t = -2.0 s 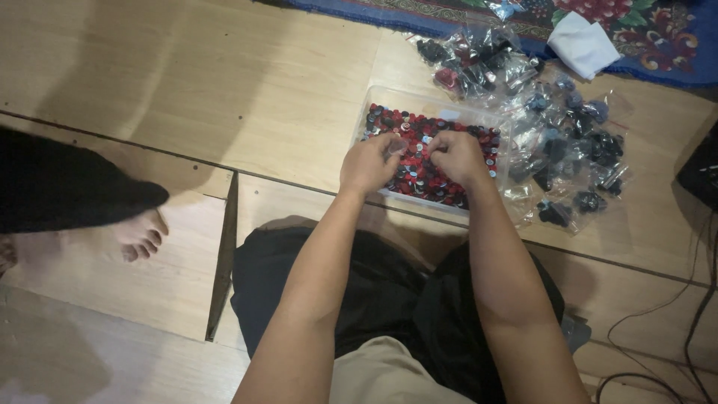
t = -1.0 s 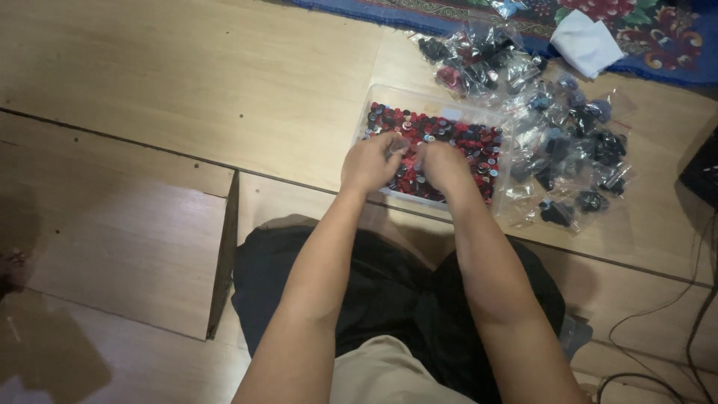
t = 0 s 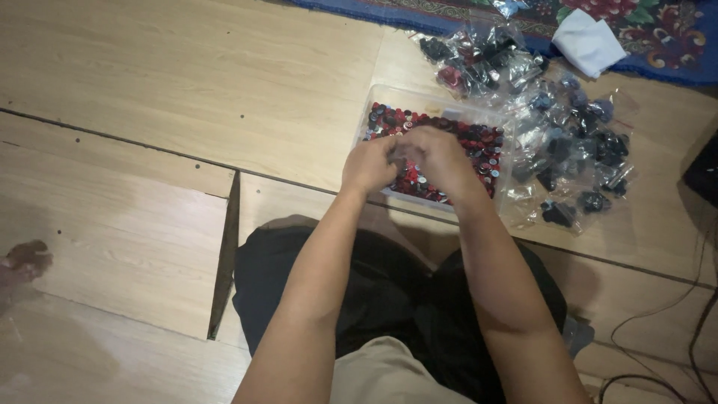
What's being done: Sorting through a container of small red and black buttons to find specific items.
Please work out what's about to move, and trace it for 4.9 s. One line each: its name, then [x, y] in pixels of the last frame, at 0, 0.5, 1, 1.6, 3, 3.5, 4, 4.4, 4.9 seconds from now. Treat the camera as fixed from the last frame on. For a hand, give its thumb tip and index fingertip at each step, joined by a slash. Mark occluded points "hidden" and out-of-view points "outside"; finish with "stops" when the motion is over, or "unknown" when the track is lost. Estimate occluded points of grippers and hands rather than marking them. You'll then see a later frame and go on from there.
left hand: [396, 165]/[402, 148] [400, 158]/[403, 141] [400, 158]/[403, 142] [400, 158]/[403, 141] [402, 159]/[403, 141] [399, 162]/[403, 144] [395, 149]/[395, 134] [400, 157]/[402, 140] [410, 171]/[407, 137]
right hand: [403, 150]/[395, 146] [437, 158]/[424, 142] [469, 164]/[450, 158] [442, 167]/[437, 160] [440, 150]/[439, 144] [408, 146]/[401, 146] [407, 172]/[406, 172] [428, 144]/[426, 139] [412, 148]/[411, 149]

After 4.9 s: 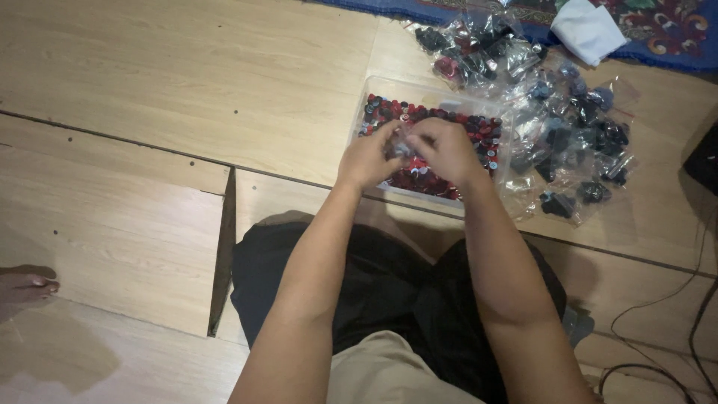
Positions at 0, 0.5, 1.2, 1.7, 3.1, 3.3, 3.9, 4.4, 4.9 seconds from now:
small clear plastic bag: hidden hidden hidden hidden [541, 120] [531, 124] [404, 151] [393, 152] [392, 144]
left hand: [408, 164]/[404, 129] [406, 150]/[407, 133] [399, 147]/[401, 146] [398, 150]/[400, 149] [404, 148]/[398, 132] [405, 148]/[397, 132] [398, 146]/[401, 145] [395, 157]/[394, 142] [400, 153]/[397, 138]
right hand: [409, 141]/[408, 142] [412, 144]/[412, 134] [408, 154]/[408, 144] [404, 156]/[397, 143] [554, 116]/[554, 111] [548, 113]/[549, 109] [411, 141]/[412, 121] [402, 159]/[402, 158] [473, 123]/[470, 120]

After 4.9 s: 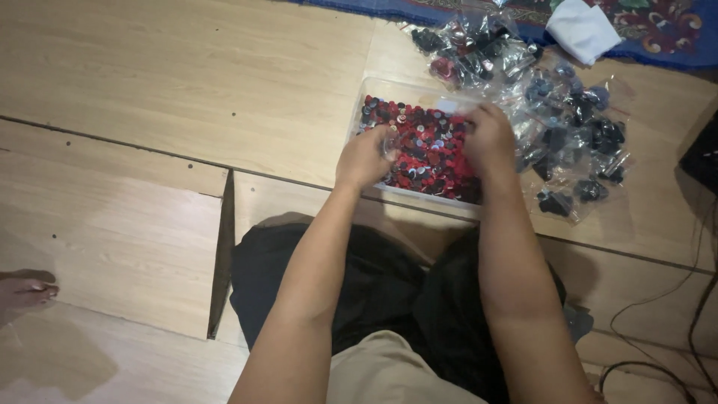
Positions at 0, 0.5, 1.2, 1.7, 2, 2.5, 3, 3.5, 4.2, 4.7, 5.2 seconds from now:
small clear plastic bag: [389, 145] [390, 145] [390, 144] [392, 145] [394, 148] [391, 145] [392, 143] [382, 136] [392, 141] [392, 145] [376, 130]
left hand: [397, 153]/[394, 138] [397, 154]/[395, 137] [398, 154]/[395, 138] [400, 158]/[400, 133] [398, 159]/[398, 134] [396, 152]/[397, 136] [397, 154]/[396, 135] [386, 134]/[382, 117] [393, 146]/[393, 134] [394, 152]/[397, 135] [385, 132]/[382, 118]
right hand: [469, 123]/[466, 120] [460, 140]/[451, 136] [428, 170]/[431, 156] [403, 139]/[401, 133] [401, 137]/[387, 123] [415, 146]/[414, 149] [403, 131]/[400, 123] [412, 141]/[394, 131] [436, 148]/[432, 141] [427, 144]/[422, 141] [404, 125]/[397, 121]

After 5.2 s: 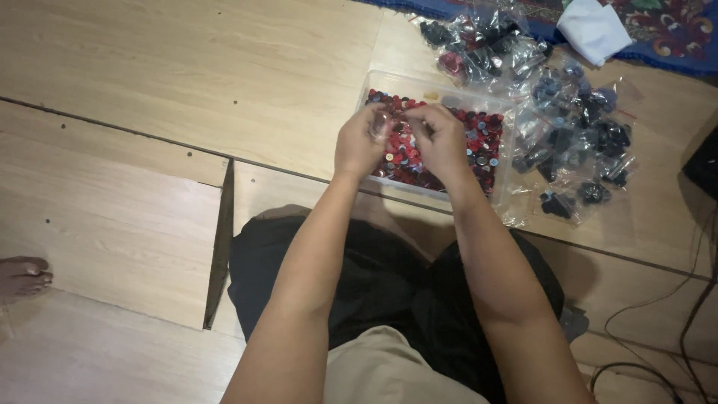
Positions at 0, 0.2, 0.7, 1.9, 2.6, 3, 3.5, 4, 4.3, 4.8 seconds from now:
right hand: [411, 120]/[403, 116] [391, 159]/[387, 149] [410, 160]/[404, 154] [404, 152]/[406, 148] [410, 104]/[401, 98] [421, 130]/[419, 133] [452, 122]/[448, 118] [445, 139]/[439, 135] [433, 123]/[434, 120] [430, 115]/[419, 110]

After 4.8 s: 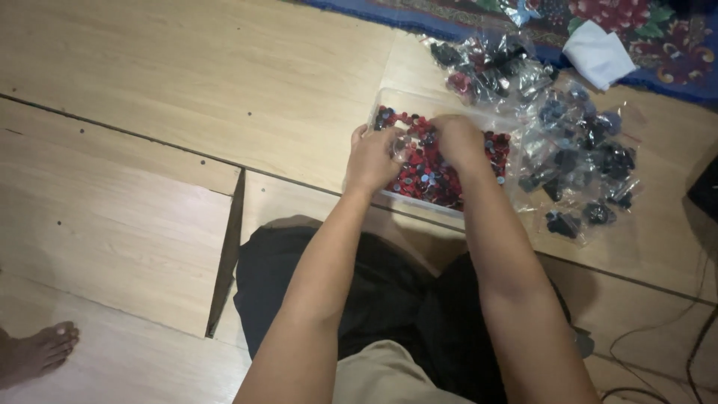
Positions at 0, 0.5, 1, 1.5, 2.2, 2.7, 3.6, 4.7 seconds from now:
right hand: [440, 133]/[429, 127] [440, 157]/[440, 153] [429, 144]/[424, 141] [425, 194]/[412, 177] [429, 168]/[426, 163] [427, 161]/[425, 153] [409, 141]/[406, 138] [418, 155]/[421, 144]

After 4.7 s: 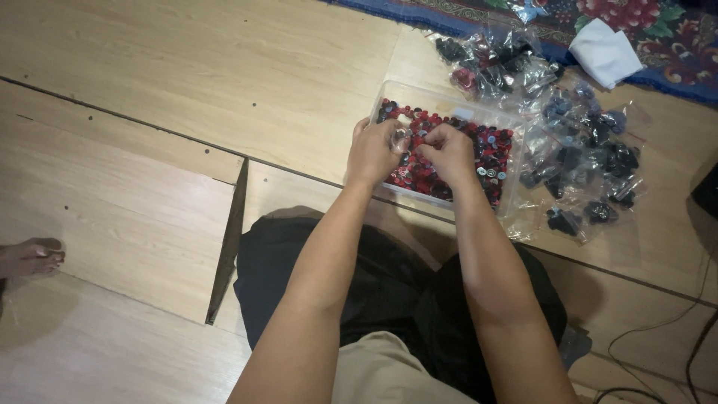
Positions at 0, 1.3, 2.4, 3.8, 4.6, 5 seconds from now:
right hand: [421, 150]/[424, 139] [443, 144]/[455, 116] [450, 165]/[443, 154] [464, 149]/[447, 130] [448, 161]/[445, 129] [419, 191]/[400, 179]

